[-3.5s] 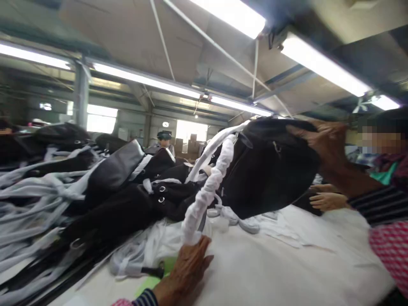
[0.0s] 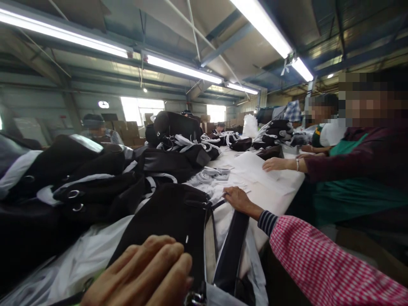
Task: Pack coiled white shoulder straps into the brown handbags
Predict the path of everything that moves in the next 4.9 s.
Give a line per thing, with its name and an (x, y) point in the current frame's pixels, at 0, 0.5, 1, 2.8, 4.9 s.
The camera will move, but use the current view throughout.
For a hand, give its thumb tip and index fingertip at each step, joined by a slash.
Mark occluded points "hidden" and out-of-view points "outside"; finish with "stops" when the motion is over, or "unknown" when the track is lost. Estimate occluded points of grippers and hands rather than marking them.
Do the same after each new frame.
dark brown handbag: (175, 238) (173, 238) (181, 240) (167, 244) (164, 244)
right hand: (226, 196)/(226, 199) (210, 210)/(200, 199) (199, 208)/(194, 197) (207, 241)/(203, 238) (197, 222)/(197, 225)

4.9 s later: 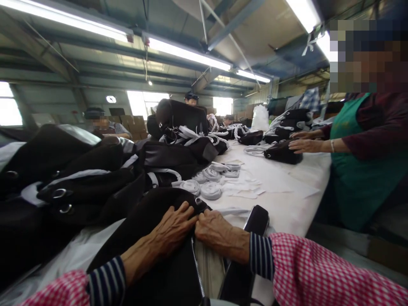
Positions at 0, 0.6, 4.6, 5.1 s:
dark brown handbag: (163, 255) (172, 256) hidden hidden
left hand: (185, 228)/(197, 220) (188, 213)/(200, 215) unknown
right hand: (202, 229)/(202, 232) (212, 222)/(206, 225) outside outside

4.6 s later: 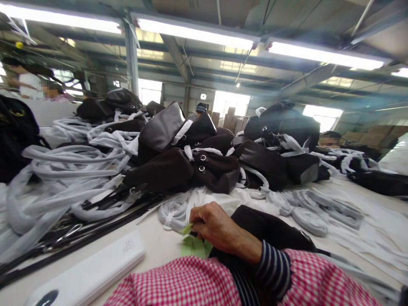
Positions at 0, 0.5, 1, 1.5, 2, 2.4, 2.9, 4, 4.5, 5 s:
dark brown handbag: hidden hidden (267, 276) (285, 264) (293, 269) (281, 273) (275, 271) (266, 247) (260, 248) (255, 246)
small green paper tag: (189, 229) (192, 226) (314, 216) (321, 282) hidden hidden hidden hidden hidden hidden
right hand: (195, 229)/(194, 234) (187, 223)/(200, 219) (312, 220)/(315, 220) (334, 303)/(330, 304) unknown

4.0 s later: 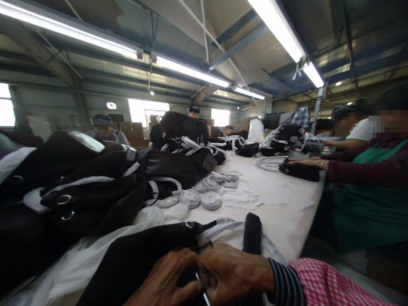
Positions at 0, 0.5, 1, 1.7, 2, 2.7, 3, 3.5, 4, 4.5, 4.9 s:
dark brown handbag: (159, 268) (160, 269) (156, 271) (155, 272) (152, 274) (161, 270) (160, 268) (168, 301) (172, 300) (170, 303) (170, 289)
left hand: (203, 286)/(202, 269) (205, 270)/(205, 260) (204, 260)/(205, 256) (199, 259)/(202, 258) (199, 260)/(200, 258) (199, 257)/(199, 259) (200, 255)/(200, 260) (199, 250)/(197, 258) (200, 247)/(196, 257) (203, 253)/(199, 261) (203, 258)/(205, 256)
right hand: (209, 303)/(216, 293) (210, 250)/(212, 259) (206, 251)/(210, 258) (196, 202)/(193, 205) (193, 203)/(189, 203) (210, 200)/(203, 196) (195, 203)/(193, 206) (229, 256)/(231, 260) (228, 267)/(228, 269) (223, 262)/(222, 264) (221, 262)/(219, 263)

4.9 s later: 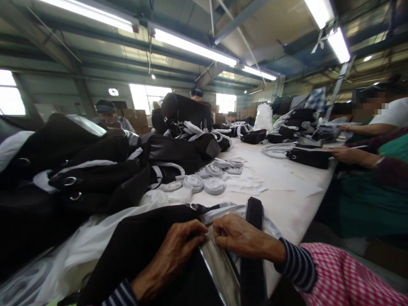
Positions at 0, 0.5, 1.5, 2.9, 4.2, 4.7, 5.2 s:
dark brown handbag: (172, 263) (165, 254) (199, 227) stops
coiled white shoulder strap: (214, 186) (214, 186) hidden (219, 192) (226, 195) (223, 197) (221, 198)
left hand: (205, 238)/(207, 236) (205, 236)/(204, 244) (223, 188)/(224, 181) (224, 200)/(223, 191) (233, 193)/(230, 193) (226, 189)/(225, 191) (223, 187)/(223, 189)
right hand: (222, 242)/(221, 243) (231, 239)/(229, 242) (247, 212)/(245, 205) (225, 187)/(227, 190) (234, 180)/(233, 184) (236, 179)/(233, 182) (239, 198)/(236, 198)

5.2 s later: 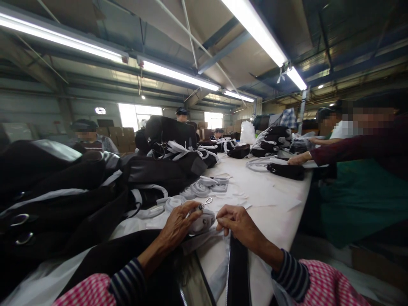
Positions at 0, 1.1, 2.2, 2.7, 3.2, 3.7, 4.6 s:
dark brown handbag: (156, 272) (156, 272) outside outside outside outside outside
coiled white shoulder strap: (203, 221) (200, 220) (216, 241) stops
left hand: (202, 210)/(204, 212) (204, 214)/(201, 214) (179, 282)/(185, 269) (183, 273)/(183, 280) (189, 279)/(187, 276) (182, 267)/(179, 279) (190, 274)/(190, 275)
right hand: (219, 221)/(217, 221) (201, 215)/(199, 208) (216, 278)/(208, 281) (217, 284)/(209, 284) (212, 282)/(207, 279) (212, 283)/(206, 279) (209, 281)/(204, 277)

